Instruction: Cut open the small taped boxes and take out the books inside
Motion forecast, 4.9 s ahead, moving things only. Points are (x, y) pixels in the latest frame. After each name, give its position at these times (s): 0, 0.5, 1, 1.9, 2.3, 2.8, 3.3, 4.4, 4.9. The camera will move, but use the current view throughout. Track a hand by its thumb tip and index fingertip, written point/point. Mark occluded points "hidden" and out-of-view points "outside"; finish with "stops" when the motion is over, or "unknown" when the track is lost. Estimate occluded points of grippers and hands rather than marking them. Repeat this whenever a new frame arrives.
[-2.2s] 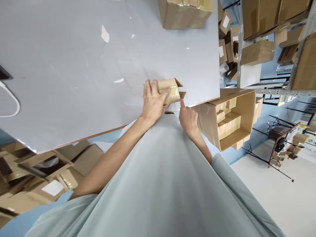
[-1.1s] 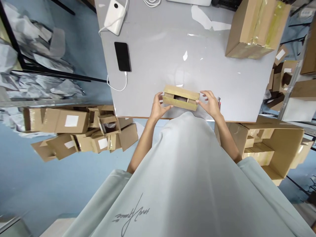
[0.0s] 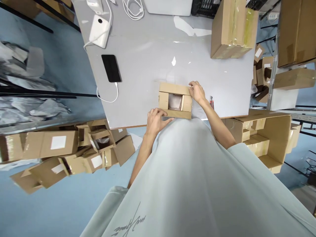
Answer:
small taped cardboard box: (175, 101) (174, 101) (174, 105) (178, 105) (177, 105) (184, 110) (166, 94) stops
small peach-colored book: hidden hidden (177, 100) (178, 102) (172, 101) (177, 98) (189, 94) (182, 104) (186, 95)
left hand: (171, 117)/(167, 116) (183, 102)/(180, 106) (178, 105)/(177, 109) (171, 104)/(173, 105) (171, 105)/(169, 106) (163, 102)/(163, 104) (186, 115)/(188, 115) (178, 104)/(182, 104) (172, 98)/(174, 92)
right hand: (190, 88)/(188, 85) (189, 104)/(189, 98) (186, 115)/(185, 104) (187, 113)/(186, 103) (187, 114)/(187, 104) (191, 106)/(191, 107) (196, 95)/(193, 99) (187, 109)/(183, 104) (196, 99)/(196, 101)

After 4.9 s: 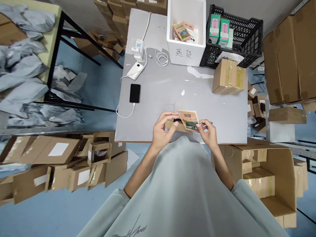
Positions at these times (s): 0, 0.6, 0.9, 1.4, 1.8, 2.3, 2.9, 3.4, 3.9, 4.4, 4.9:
left hand: (177, 122)/(179, 118) (176, 117)/(180, 122) (175, 115)/(180, 121) (177, 117)/(177, 118) (181, 122)/(181, 125) (176, 122)/(176, 121) (176, 122)/(177, 122) (176, 122)/(176, 123) stops

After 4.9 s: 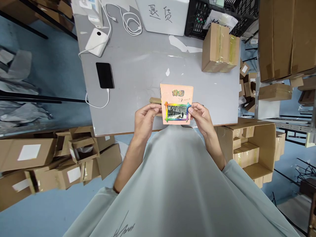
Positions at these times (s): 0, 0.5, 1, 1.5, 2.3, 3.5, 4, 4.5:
small peach-colored book: (177, 105) (177, 104) (178, 104) (177, 104) (173, 106) (161, 111) (170, 104) (184, 110)
left hand: (159, 109)/(161, 110) (158, 109)/(160, 109) (158, 108)/(160, 109) (158, 108)/(160, 108) (155, 109)/(156, 110) (147, 116)/(149, 117) (170, 122)/(170, 121) (172, 117)/(172, 112)
right hand: (188, 108)/(188, 110) (188, 107)/(189, 110) (188, 107)/(189, 110) (188, 107)/(189, 111) (184, 108)/(185, 111) (168, 115)/(172, 117) (164, 117)/(170, 116) (189, 113)/(185, 113)

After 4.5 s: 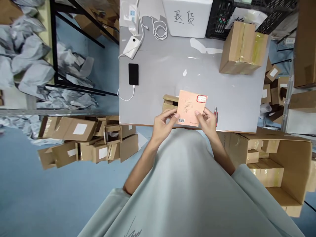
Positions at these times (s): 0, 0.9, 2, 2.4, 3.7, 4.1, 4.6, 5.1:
small peach-colored book: (191, 109) (202, 107) (196, 104) (195, 110) (202, 113) (202, 111) (203, 111) (194, 105)
left hand: (179, 114)/(180, 109) (189, 116)/(191, 107) (195, 122)/(195, 115) (185, 114)/(184, 108) (188, 115)/(189, 109) (190, 119)/(192, 107) (190, 118)/(191, 108) (188, 117)/(189, 114)
right hand: (196, 111)/(193, 112) (206, 110)/(203, 110) (195, 118)/(193, 111) (205, 115)/(198, 113) (203, 116)/(201, 112) (203, 115)/(201, 113) (203, 115)/(201, 112) (195, 120)/(195, 110)

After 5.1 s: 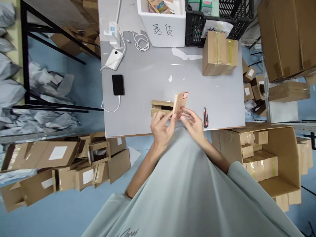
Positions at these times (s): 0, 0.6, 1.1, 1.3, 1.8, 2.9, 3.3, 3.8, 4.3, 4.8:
small peach-colored book: (180, 103) (182, 114) (178, 116) (179, 119) (181, 111) (172, 105) (166, 110) (164, 105) (168, 111) (165, 100)
left hand: (175, 115)/(177, 113) (171, 113)/(171, 112) (168, 115)/(168, 115) (169, 117)/(168, 116) (169, 113)/(169, 112) (164, 117)/(163, 114) (136, 112)/(141, 115) (134, 119)/(139, 115) (128, 110)/(136, 109) (141, 103)/(149, 96)
right hand: (182, 117)/(182, 109) (186, 116)/(182, 115) (189, 119)/(182, 120) (190, 119)/(187, 113) (189, 114)/(186, 114) (160, 112)/(165, 110) (146, 111)/(153, 108) (132, 113)/(141, 108) (139, 116)/(149, 111) (151, 102)/(158, 103)

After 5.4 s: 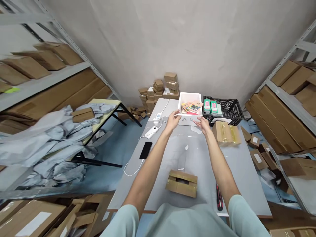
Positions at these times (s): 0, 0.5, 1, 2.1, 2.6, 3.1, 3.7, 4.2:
small taped cardboard box: (182, 184) (182, 184) (186, 182) outside (75, 216) stops
left hand: (182, 117)/(181, 111) (169, 169)/(168, 175) (174, 182)/(172, 186) outside outside outside (176, 192)/(174, 190) (222, 167)/(218, 168)
right hand: (197, 116)/(198, 115) (207, 177)/(207, 180) (197, 183)/(198, 182) outside outside outside (190, 204)/(191, 196) (236, 168)/(232, 165)

